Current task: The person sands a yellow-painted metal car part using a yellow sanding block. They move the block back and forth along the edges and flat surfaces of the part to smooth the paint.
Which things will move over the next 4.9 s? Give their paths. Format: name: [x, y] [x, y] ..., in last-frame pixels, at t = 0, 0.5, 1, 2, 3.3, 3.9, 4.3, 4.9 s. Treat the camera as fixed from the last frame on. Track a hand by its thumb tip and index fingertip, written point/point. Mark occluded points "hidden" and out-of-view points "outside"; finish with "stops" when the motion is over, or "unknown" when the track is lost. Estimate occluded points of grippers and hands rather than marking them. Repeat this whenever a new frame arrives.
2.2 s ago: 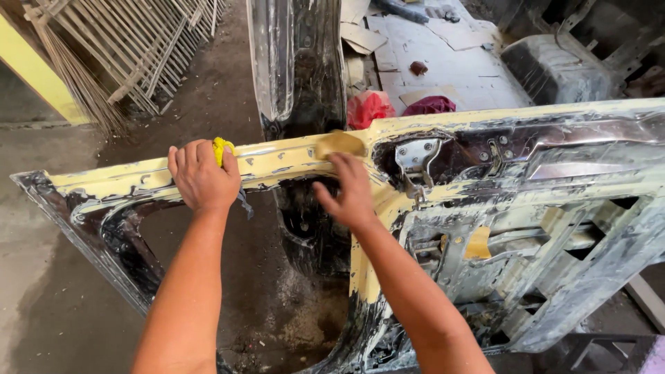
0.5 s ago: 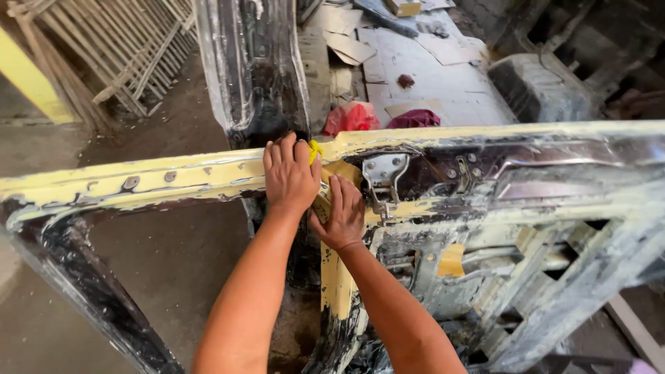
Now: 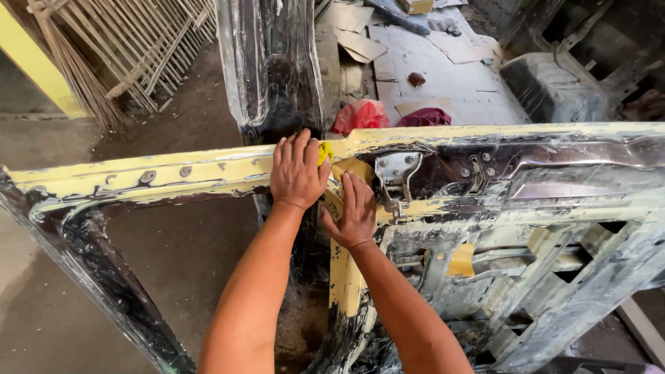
tan sandpaper piece: [353, 171] [355, 145] [347, 139] [356, 152] [347, 144] [347, 139] [349, 148] hidden
crumpled yellow and grey cloth: [324, 153] [325, 152] [324, 155] [324, 159] [323, 159] [321, 158] [321, 155] [358, 164]
left hand: [328, 161]/[315, 140] [324, 159]/[314, 139] [325, 163]/[315, 141] [323, 166]/[315, 145] [323, 168]/[314, 146] [321, 166]/[311, 144] [320, 160]/[311, 140] [362, 176]/[349, 145]
right hand: [323, 206]/[347, 174] [331, 177]/[346, 142] [328, 174]/[336, 143] [332, 185]/[342, 154] [328, 180]/[340, 146] [325, 177]/[331, 144] [325, 186]/[333, 152] [339, 183]/[345, 156]

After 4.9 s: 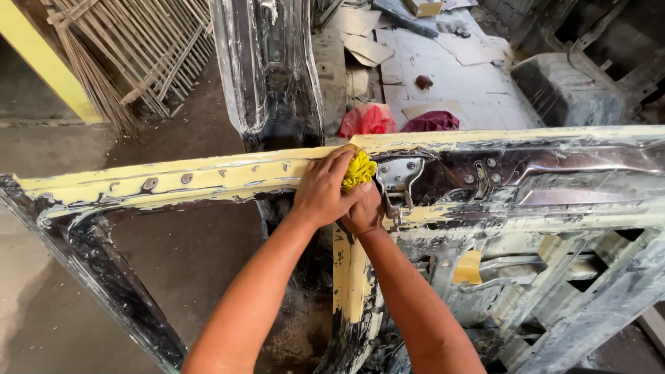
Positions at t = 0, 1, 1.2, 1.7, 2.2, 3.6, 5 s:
tan sandpaper piece: hidden [335, 151] [339, 154] [324, 157] [317, 157] [326, 156] [324, 156]
crumpled yellow and grey cloth: [359, 169] [345, 181] [355, 180] [367, 157] [371, 153] stops
left hand: [363, 181]/[349, 150] [348, 220]/[332, 162] [351, 219]/[341, 159] [342, 212]/[327, 160] [341, 211]/[322, 160] [363, 207]/[338, 158] [358, 211]/[346, 164]
right hand: [339, 188]/[346, 161] [355, 187]/[353, 167] [370, 181]/[367, 164] [366, 162]/[380, 122] [374, 157]/[379, 124] stops

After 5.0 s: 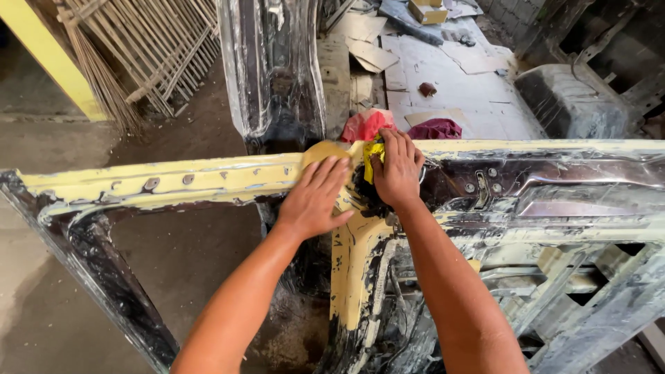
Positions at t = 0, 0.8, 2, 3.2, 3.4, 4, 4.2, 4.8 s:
tan sandpaper piece: [325, 156] [327, 147] [336, 166] [344, 166] [351, 155] [345, 162] [353, 165] [331, 150]
left hand: [358, 211]/[347, 164] [358, 209]/[349, 162] [329, 168]/[327, 145] [348, 163]/[293, 116] [356, 148]/[294, 115] [349, 160]/[292, 118] [355, 150]/[292, 118] [336, 155]/[294, 114]

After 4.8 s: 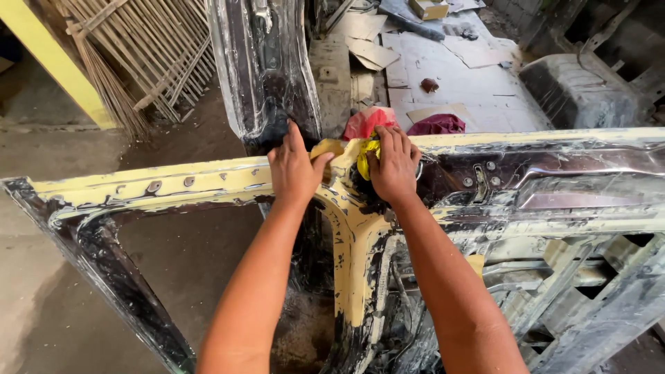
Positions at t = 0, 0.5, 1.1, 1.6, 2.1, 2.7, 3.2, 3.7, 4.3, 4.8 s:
tan sandpaper piece: [327, 152] [344, 168] [329, 160] [322, 160] [318, 157] [336, 166] [327, 161] [281, 161] [278, 156] [281, 163]
crumpled yellow and grey cloth: [369, 157] [370, 154] [370, 157] [371, 157] [373, 154] [371, 157] [372, 158] [374, 154] [299, 151] [337, 170]
left hand: [333, 156]/[290, 117] [349, 171]/[294, 124] [335, 158]/[298, 136] [326, 155]/[302, 134] [319, 155]/[303, 154] [339, 162]/[307, 157] [334, 160]/[305, 159] [272, 149]/[265, 157] stops
right hand: [369, 153]/[378, 126] [370, 155]/[379, 126] [373, 154]/[381, 127] [372, 155]/[379, 129] [373, 155]/[381, 128] [373, 157]/[382, 128] [374, 157]/[381, 129] [376, 157]/[383, 129] [301, 178]/[290, 155] [321, 180]/[337, 157]

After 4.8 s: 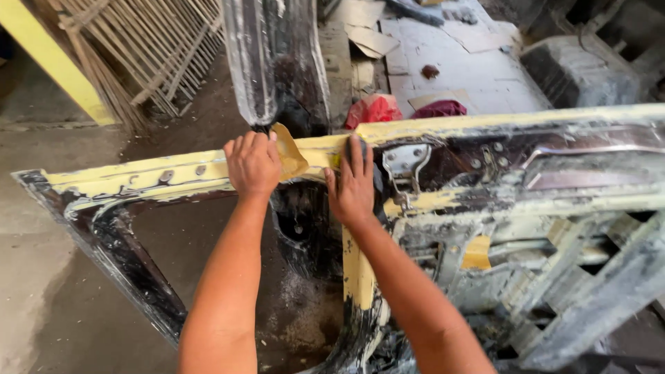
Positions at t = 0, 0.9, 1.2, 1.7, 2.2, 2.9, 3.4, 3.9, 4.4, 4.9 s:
tan sandpaper piece: [288, 153] [353, 157] [351, 161] [366, 153] [365, 154] [366, 155] [366, 151] [371, 147] [361, 157] [365, 150]
crumpled yellow and grey cloth: [343, 158] [422, 128] [423, 127] [423, 129] [424, 126] [425, 127] [428, 124] [427, 124] [425, 125] [425, 129]
left hand: [275, 136]/[267, 147] [357, 146]/[312, 126] [357, 144]/[302, 114] [367, 137]/[300, 112] [362, 137]/[298, 112] [366, 136]/[300, 111] [366, 137]/[304, 112] [365, 130]/[302, 114] [367, 139]/[303, 111] [367, 133]/[305, 112]
right hand: [328, 168]/[343, 145] [398, 142]/[420, 115] stops

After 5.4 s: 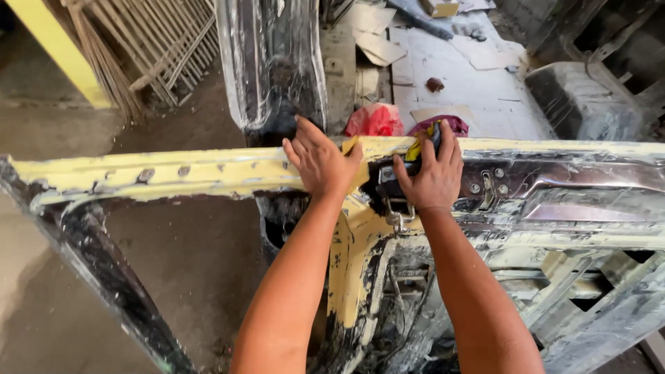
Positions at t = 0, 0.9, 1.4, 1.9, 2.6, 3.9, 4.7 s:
tan sandpaper piece: [355, 163] [354, 170] [348, 174] [361, 176] [360, 163] [361, 152] [355, 161]
left hand: [358, 148]/[292, 119] [358, 157]/[316, 122] [353, 200]/[340, 162] [362, 211]/[347, 155] [363, 199]/[355, 144] [373, 205]/[357, 154] [372, 207]/[354, 160]

